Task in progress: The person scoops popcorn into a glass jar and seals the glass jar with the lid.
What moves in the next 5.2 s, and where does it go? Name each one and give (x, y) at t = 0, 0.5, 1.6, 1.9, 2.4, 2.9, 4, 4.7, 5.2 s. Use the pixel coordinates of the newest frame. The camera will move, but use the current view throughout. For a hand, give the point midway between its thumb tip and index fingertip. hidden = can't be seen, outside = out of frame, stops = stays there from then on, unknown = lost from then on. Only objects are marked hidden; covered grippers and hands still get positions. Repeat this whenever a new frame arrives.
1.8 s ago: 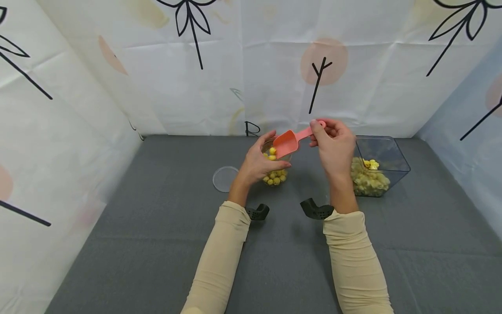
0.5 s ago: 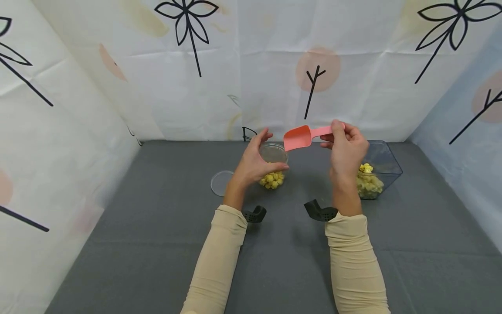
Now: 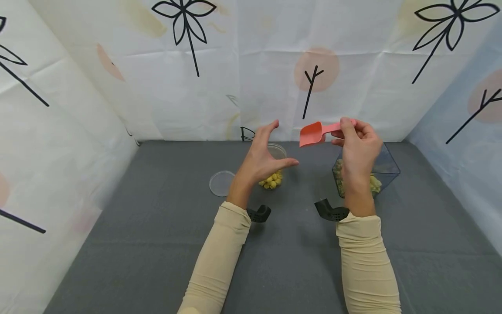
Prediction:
pink plastic scoop: (320, 132) (343, 130) (386, 145) (383, 152) (377, 154) (372, 158) (373, 159) stops
left hand: (288, 141) (311, 141) (356, 152) (362, 153) (366, 152) stops
right hand: (344, 119) (371, 118) (413, 128) (400, 132) (385, 138) (384, 143) (389, 144) (389, 144) (394, 142)

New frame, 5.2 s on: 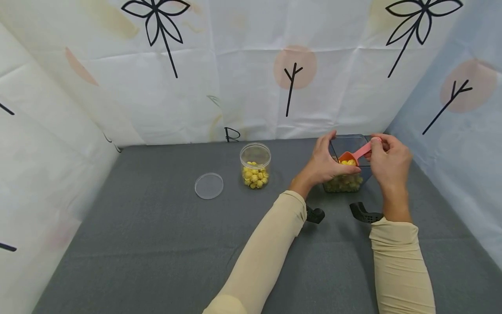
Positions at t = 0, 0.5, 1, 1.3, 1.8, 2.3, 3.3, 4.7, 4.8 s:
pink plastic scoop: (355, 155) (359, 156) (359, 157) (362, 155) (357, 158) (359, 156) (368, 154) (362, 139) (360, 137)
left hand: (348, 148) (348, 148) (348, 148) (348, 148) (348, 148) (349, 148) (348, 148) (339, 137) (336, 136)
right hand: (373, 136) (385, 141) (383, 142) (388, 142) (378, 144) (384, 144) (400, 143) (394, 130) (391, 128)

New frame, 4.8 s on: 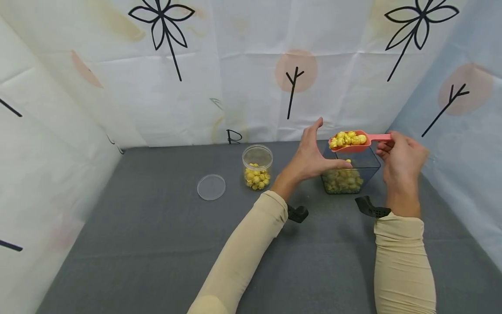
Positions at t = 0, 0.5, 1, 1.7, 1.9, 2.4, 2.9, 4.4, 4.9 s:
pink plastic scoop: (360, 140) (338, 133) (313, 132) (289, 138) (285, 141) (285, 143) (284, 144) (280, 143) (280, 142)
left hand: (337, 138) (321, 131) (293, 127) (265, 139) (264, 142) (262, 148) (264, 152) stops
right hand: (390, 130) (367, 121) (341, 117) (314, 125) (311, 128) (310, 129) (309, 130) (298, 125) (302, 124)

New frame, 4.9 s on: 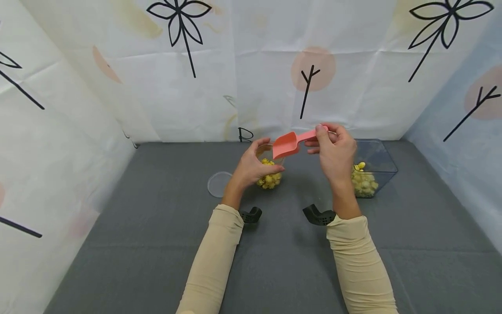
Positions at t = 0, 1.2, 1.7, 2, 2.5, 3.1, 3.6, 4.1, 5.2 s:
pink plastic scoop: (293, 142) (355, 130) (381, 130) (382, 138) (380, 149) (378, 156) (375, 158) (371, 160) (370, 163)
left hand: (277, 153) (316, 143) (340, 145) (351, 147) (360, 151) (364, 150) stops
right hand: (317, 124) (389, 111) (420, 109) (415, 115) (395, 126) (389, 135) (384, 142) (380, 146) (385, 144)

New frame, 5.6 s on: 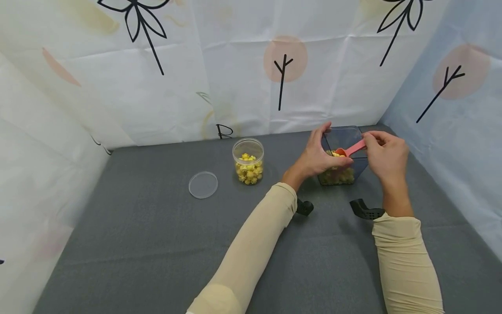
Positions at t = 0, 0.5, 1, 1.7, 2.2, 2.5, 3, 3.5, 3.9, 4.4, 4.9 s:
pink plastic scoop: (347, 152) (351, 151) (350, 152) (358, 149) (356, 151) (359, 150) (362, 148) (365, 146) (368, 144) (368, 139) (363, 131)
right hand: (367, 133) (374, 132) (375, 133) (386, 133) (381, 134) (386, 135) (392, 135) (397, 134) (401, 133) (401, 128) (397, 120)

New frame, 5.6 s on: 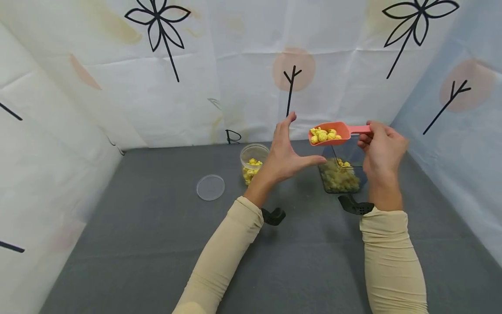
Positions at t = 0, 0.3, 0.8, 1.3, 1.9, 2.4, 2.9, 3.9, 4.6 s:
pink plastic scoop: (337, 133) (323, 131) (299, 131) (289, 137) (287, 142) (284, 142) (279, 142) (286, 140) (315, 134)
left hand: (310, 133) (294, 130) (267, 134) unknown
right hand: (369, 120) (354, 118) (329, 118) (318, 124) (314, 129) (310, 129) (304, 124) (308, 124) (344, 117)

